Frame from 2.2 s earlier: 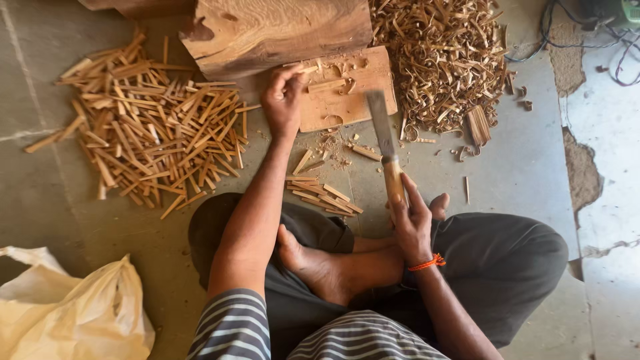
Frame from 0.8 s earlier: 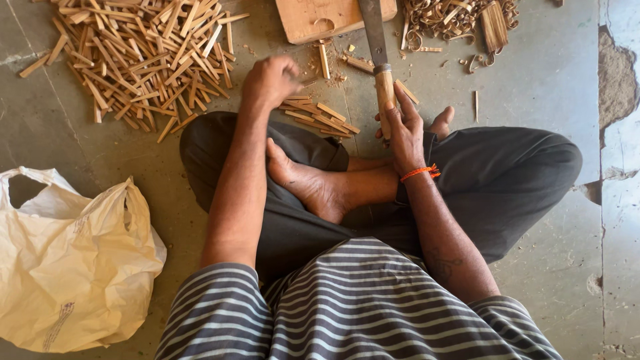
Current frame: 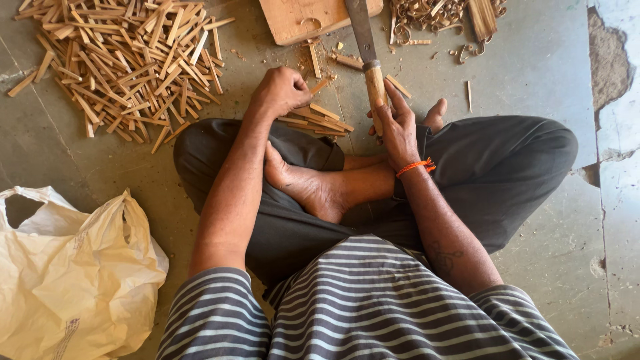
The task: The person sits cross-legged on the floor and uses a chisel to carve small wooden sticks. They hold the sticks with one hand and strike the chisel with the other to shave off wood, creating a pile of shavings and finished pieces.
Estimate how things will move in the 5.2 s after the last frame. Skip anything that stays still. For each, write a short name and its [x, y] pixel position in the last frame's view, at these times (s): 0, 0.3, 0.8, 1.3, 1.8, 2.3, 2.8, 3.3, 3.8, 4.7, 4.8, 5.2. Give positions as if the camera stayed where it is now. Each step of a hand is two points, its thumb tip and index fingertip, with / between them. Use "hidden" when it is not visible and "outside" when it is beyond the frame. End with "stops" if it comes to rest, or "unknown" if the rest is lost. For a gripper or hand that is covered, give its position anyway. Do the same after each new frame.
wooden-handled chisel: [370, 60] [371, 60] [373, 60] [373, 61] [372, 63] [383, 68] [428, 43] [587, 52] [553, 50] [366, 65] [353, 63] [342, 59]
small wooden stick: [318, 87] [310, 53] [295, 33] [293, 33] hidden hidden hidden hidden hidden outside outside outside
left hand: [309, 97]/[305, 95] [309, 61]/[308, 48] [290, 39]/[292, 25] [285, 49]/[291, 20] [277, 35]/[278, 22] outside [353, 74]/[355, 72] [386, 11]/[389, 5] outside outside outside outside
right hand: [378, 103]/[385, 81] [379, 102]/[386, 80] [379, 101]/[386, 80] [380, 102]/[387, 81] [376, 106]/[383, 84] [388, 110]/[393, 89] [436, 97]/[445, 71] [540, 97]/[539, 84] [515, 96]/[521, 82] [376, 118]/[387, 87] [368, 110]/[375, 83] [354, 105]/[363, 80]

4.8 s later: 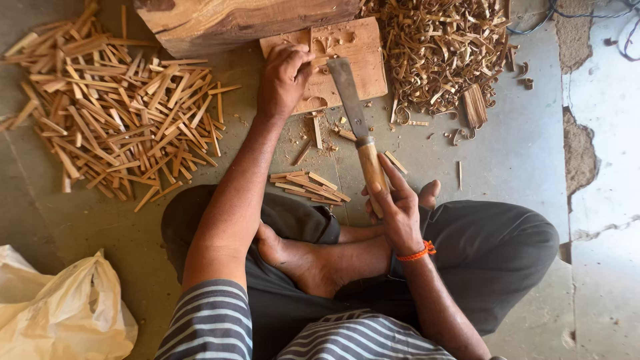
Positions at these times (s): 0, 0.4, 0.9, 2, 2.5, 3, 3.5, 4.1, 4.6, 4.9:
wooden-handled chisel: [362, 137] [351, 132] [338, 103] [340, 105] [363, 104] [349, 124] [361, 117] [403, 141] [460, 147] [402, 128]
small wooden stick: [318, 61] [322, 56] hidden hidden hidden [313, 59] hidden hidden [417, 37] [306, 67]
left hand: [315, 65]/[309, 59] [312, 62]/[316, 50] [316, 69]/[318, 59] [326, 71]/[329, 55] [325, 67]/[324, 56] [319, 68]/[313, 49] [315, 59]/[312, 44] [310, 81]/[295, 52] [405, 51]/[404, 45] [306, 75]/[306, 56]
right hand: [374, 185]/[380, 156] [362, 180]/[370, 153] [346, 148]/[355, 123] [350, 153]/[356, 121] [367, 152]/[379, 129] [361, 167]/[369, 143] [372, 165]/[381, 139] [404, 182]/[412, 159] [442, 191]/[455, 167] [400, 175]/[409, 147]

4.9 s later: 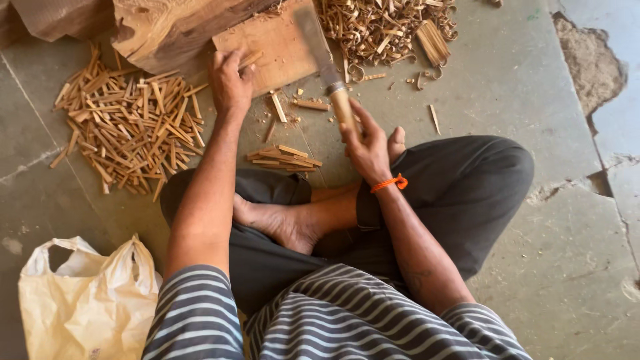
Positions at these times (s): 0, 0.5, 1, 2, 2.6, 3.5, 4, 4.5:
wooden-handled chisel: [333, 83] [328, 96] [308, 105] [330, 116] [311, 111] [291, 110] [281, 109] [272, 88]
small wooden stick: [248, 60] [251, 68] [254, 76] [271, 88] [263, 69] hidden hidden hidden
left hand: [252, 67]/[245, 50] [286, 76]/[286, 64] [353, 124]/[357, 116] [280, 89]/[274, 80] [268, 75]/[261, 62] [265, 68]/[262, 51] [266, 71]/[263, 51] [259, 71]/[246, 43]
right hand: [343, 127]/[352, 100] [342, 144]/[345, 108] [320, 167]/[321, 150] [344, 171]/[345, 133] [325, 169]/[330, 130] [307, 153]/[315, 128] [297, 151]/[302, 122] [293, 125]/[296, 100]

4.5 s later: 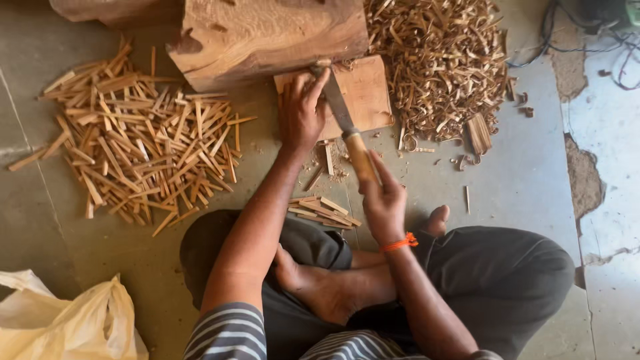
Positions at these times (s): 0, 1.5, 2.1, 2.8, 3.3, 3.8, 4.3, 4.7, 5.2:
wooden-handled chisel: [348, 129] [357, 159] [341, 130] [368, 152] [343, 124] [395, 165] [402, 162] stops
small wooden stick: hidden hidden hidden [329, 87] [294, 80] [250, 72] hidden hidden hidden
left hand: [321, 98]/[325, 68] [326, 97]/[330, 94] [324, 98]/[328, 87] [328, 98]/[320, 83] [320, 91]/[322, 64] [253, 89]/[246, 83] [329, 193]/[330, 182] [330, 184]/[325, 181] [334, 188]/[334, 182]
right hand: [365, 177]/[371, 150] [369, 208]/[380, 178] [349, 178]/[359, 153] [381, 205]/[389, 178] [353, 172]/[359, 146] [407, 209]/[413, 187] [407, 206]/[415, 182] stops

